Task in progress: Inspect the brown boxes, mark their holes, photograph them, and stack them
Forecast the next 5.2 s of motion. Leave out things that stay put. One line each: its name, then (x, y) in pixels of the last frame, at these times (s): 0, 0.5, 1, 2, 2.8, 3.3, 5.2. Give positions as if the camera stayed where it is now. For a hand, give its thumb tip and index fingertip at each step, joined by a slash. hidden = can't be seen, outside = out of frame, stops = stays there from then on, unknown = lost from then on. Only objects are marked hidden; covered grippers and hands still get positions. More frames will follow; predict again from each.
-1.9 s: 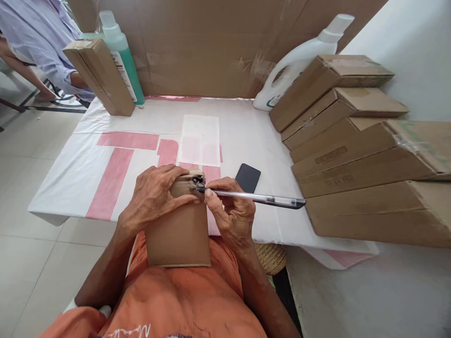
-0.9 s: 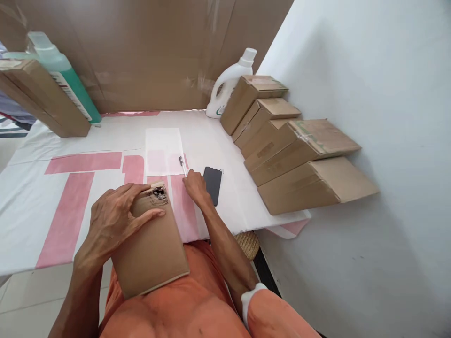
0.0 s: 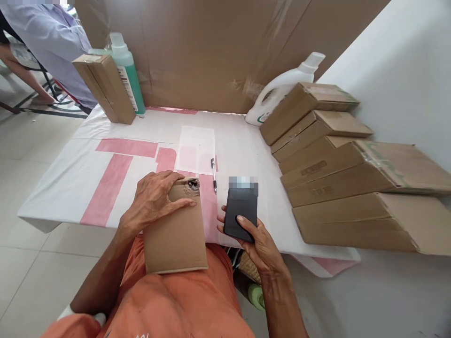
wide brown cardboard box: (175, 228) (169, 235) (170, 235) (173, 209) (164, 170) (259, 131) (290, 136)
narrow brown cardboard box: (106, 89) (106, 89) (106, 89) (106, 89) (106, 89) (106, 89) (172, 170)
black smartphone: (241, 210) (200, 217) (202, 222) (239, 201) stops
left hand: (192, 199)/(185, 182) (174, 197)/(175, 198) (175, 194)/(181, 192) (157, 168)/(148, 153) (113, 196)/(146, 182) (245, 124)/(241, 125) (150, 153)/(165, 153)
right hand: (236, 214)/(233, 208) (232, 216)/(183, 224) (226, 216)/(181, 228) (239, 207)/(250, 202) (192, 190)/(191, 157) (249, 149)/(275, 140) (229, 186)/(223, 188)

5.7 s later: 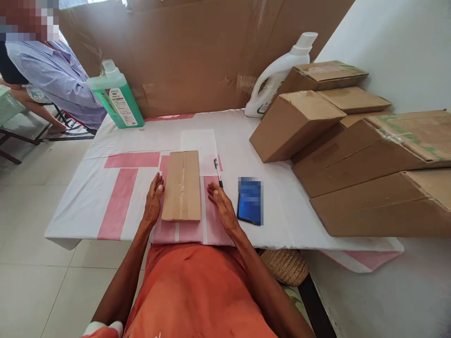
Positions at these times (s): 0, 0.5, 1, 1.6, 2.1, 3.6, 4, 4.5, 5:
narrow brown cardboard box: (183, 186) (182, 196) (183, 166) (177, 159) (176, 168) (176, 193) (176, 200) (194, 221) (185, 232)
left hand: (162, 183)/(160, 173) (142, 192)/(169, 187) unknown
right hand: (213, 191)/(207, 182) (226, 193)/(204, 186) (211, 166)/(198, 160) (199, 168)/(200, 180) (200, 174)/(194, 182) (174, 209)/(165, 199) (193, 197)/(192, 187) (197, 172)/(199, 164) (168, 191)/(184, 171)

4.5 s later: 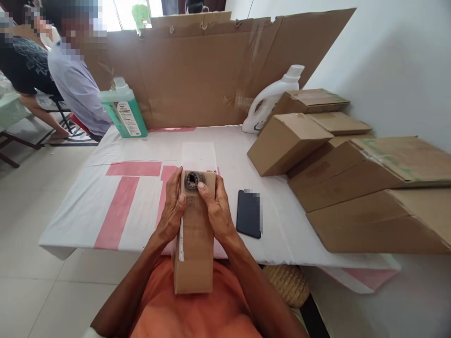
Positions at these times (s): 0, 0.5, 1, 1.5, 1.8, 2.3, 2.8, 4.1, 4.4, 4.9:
narrow brown cardboard box: (196, 231) (187, 241) (191, 246) (193, 239) (190, 240) (185, 239) (184, 242) (186, 246) (191, 246) (186, 243)
clear pen with black grip: (217, 186) (217, 186) (219, 183) (268, 185) (236, 221) (230, 218) (245, 163) (212, 194) stops
black smartphone: (249, 213) (249, 213) (249, 213) (249, 213) (249, 213) (249, 213) hidden (246, 211) (234, 205) (188, 234)
left hand: (183, 194)/(181, 171) (169, 201)/(169, 180) (184, 204)/(181, 187) (198, 217)/(186, 184) (200, 220)/(188, 184) (193, 220)/(183, 184) (188, 220)/(177, 184) (185, 215)/(174, 183) (194, 217)/(182, 182) unknown
right hand: (199, 183)/(201, 175) (172, 201)/(187, 181) (211, 190)/(215, 189) (238, 177)/(238, 180) (204, 208)/(202, 206) (197, 208)/(198, 214) (218, 154)/(219, 161) (239, 212)/(242, 211) (234, 216)/(221, 203) (209, 238)/(184, 218)

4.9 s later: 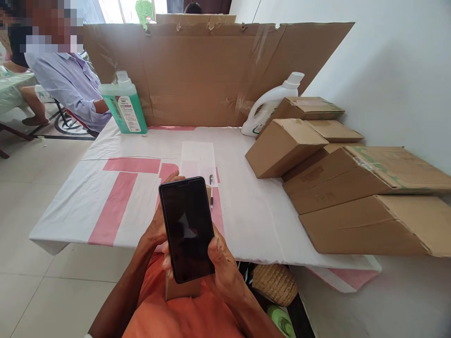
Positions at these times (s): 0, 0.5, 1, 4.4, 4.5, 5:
wide brown cardboard box: (283, 147) (283, 147) (283, 147) (300, 136) (303, 140) (194, 131)
narrow brown cardboard box: (186, 238) (182, 235) (178, 232) (125, 117) stops
black smartphone: (188, 229) (207, 222) (242, 204) (242, 208) stops
right hand: (210, 233)/(184, 213) (228, 220)/(199, 214) (244, 201)/(246, 213) (276, 164)/(289, 170) (273, 161)/(286, 166) (199, 155)/(207, 143)

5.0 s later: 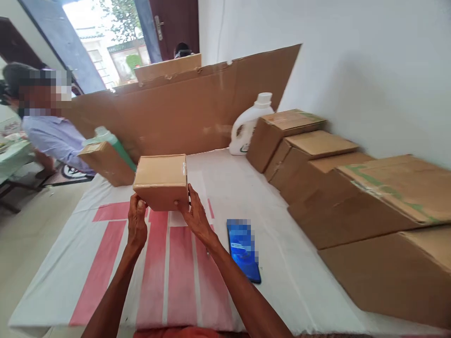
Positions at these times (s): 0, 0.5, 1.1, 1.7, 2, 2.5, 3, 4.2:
wide brown cardboard box: (162, 182) (154, 205) (145, 257) (130, 257) (137, 250) (135, 293) outside outside
left hand: (142, 200)/(149, 193) (139, 210)/(148, 209) (128, 268)/(129, 244) (107, 264)/(126, 253) (126, 252)/(129, 244) (123, 264)/(126, 273) (166, 270)/(155, 251) (158, 285)/(144, 272)

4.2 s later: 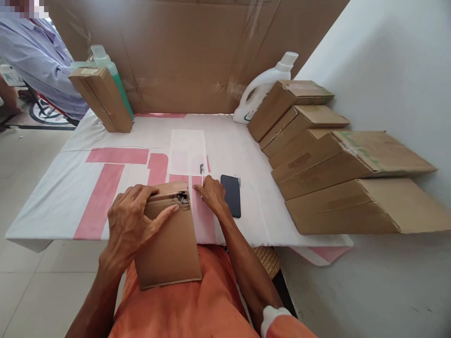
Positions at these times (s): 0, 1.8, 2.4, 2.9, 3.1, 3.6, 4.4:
wide brown cardboard box: (166, 238) (168, 236) (169, 236) (168, 238) (165, 239) (168, 238) (169, 215)
clear pen with black grip: (202, 178) hidden (211, 184) stops
black smartphone: (230, 195) (230, 195) (230, 201) (211, 217) (195, 230) (203, 225) (228, 196)
left hand: (172, 202)/(157, 194) (172, 201)/(160, 190) (173, 202)/(161, 191) (172, 204)/(165, 192) (165, 203)/(164, 195) (171, 203)/(164, 192) (152, 173)/(152, 164)

